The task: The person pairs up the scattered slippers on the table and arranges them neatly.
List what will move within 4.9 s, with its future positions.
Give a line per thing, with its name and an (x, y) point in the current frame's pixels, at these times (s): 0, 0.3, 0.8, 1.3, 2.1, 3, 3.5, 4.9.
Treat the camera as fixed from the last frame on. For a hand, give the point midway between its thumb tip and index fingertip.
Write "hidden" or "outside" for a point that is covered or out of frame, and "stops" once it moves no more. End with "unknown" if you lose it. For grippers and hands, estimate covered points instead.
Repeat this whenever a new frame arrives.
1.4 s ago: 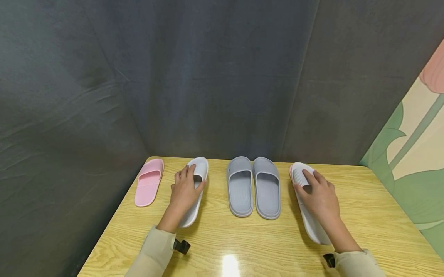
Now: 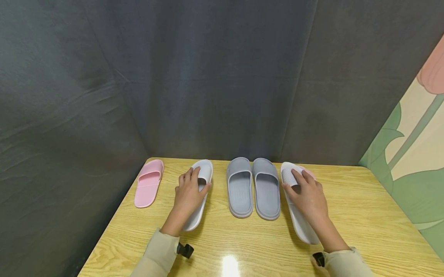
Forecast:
white slipper: (198, 195) (199, 195) (201, 195) (203, 196) (207, 197) (211, 196) (213, 196) (209, 193)
white slipper: (300, 202) (298, 202) (293, 202) (287, 201) (274, 198) (266, 197) (260, 195) (241, 190)
left hand: (209, 175) (211, 175) (214, 176) (216, 177) (219, 177) unknown
right hand: (294, 177) (293, 177) (287, 177) (282, 177) (270, 174) (260, 173) (256, 172) (237, 167)

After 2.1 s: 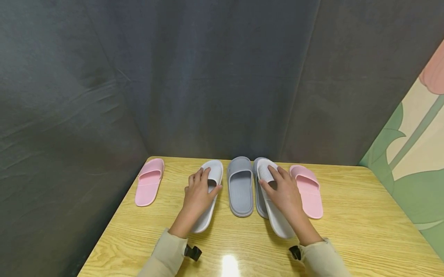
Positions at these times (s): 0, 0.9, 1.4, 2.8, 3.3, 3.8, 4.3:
white slipper: (207, 196) (212, 196) (214, 196) (210, 193) (204, 190) (199, 187) (195, 184)
white slipper: (275, 198) (267, 197) (261, 195) (241, 189) (234, 188) (226, 185) (220, 182)
right hand: (271, 174) (261, 172) (256, 171) (238, 166) (230, 165) (223, 162) (217, 159)

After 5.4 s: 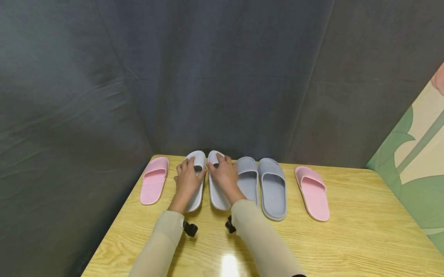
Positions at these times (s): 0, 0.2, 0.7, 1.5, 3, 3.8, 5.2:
left hand: (205, 164) (204, 164) (204, 165) (204, 167) (205, 168) (200, 166) (189, 167)

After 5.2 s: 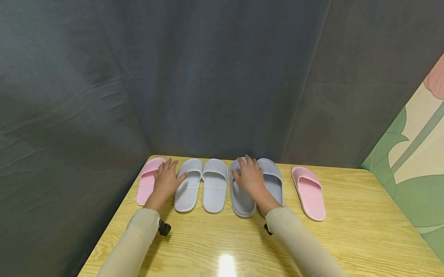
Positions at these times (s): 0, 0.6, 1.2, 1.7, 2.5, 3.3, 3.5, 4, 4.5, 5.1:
left hand: (187, 167) (183, 167) (180, 167) (178, 167) (174, 167) (168, 169) (167, 169) (165, 168) stops

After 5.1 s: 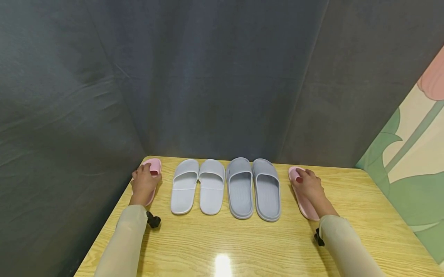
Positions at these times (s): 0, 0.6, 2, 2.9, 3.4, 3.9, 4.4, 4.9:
pink slipper: (147, 182) (147, 182) (146, 182) (147, 182) (150, 182) (152, 185) (156, 187) (159, 187)
left hand: (159, 170) (159, 170) (157, 169) (158, 167) (160, 168) (162, 169) (165, 170) (169, 170)

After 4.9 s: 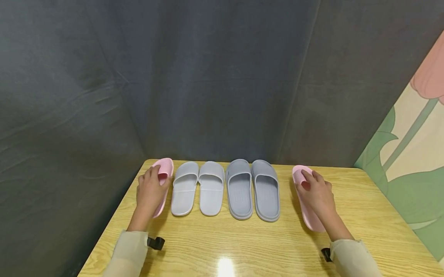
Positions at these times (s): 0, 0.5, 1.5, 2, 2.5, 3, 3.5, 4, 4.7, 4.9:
pink slipper: (160, 189) (166, 189) (176, 189) (186, 189) (193, 188) (200, 188) (208, 188) (215, 187) (221, 188) (224, 189)
pink slipper: (309, 199) (309, 199) (309, 201) (306, 200) (302, 199) (300, 198) (298, 197) (297, 196) stops
left hand: (169, 172) (175, 172) (187, 172) (197, 172) (205, 171) (211, 171) (219, 171) (226, 171) (234, 172) (237, 172)
right hand: (306, 178) (306, 178) (305, 180) (303, 179) (300, 178) (298, 176) (296, 175) (296, 175) stops

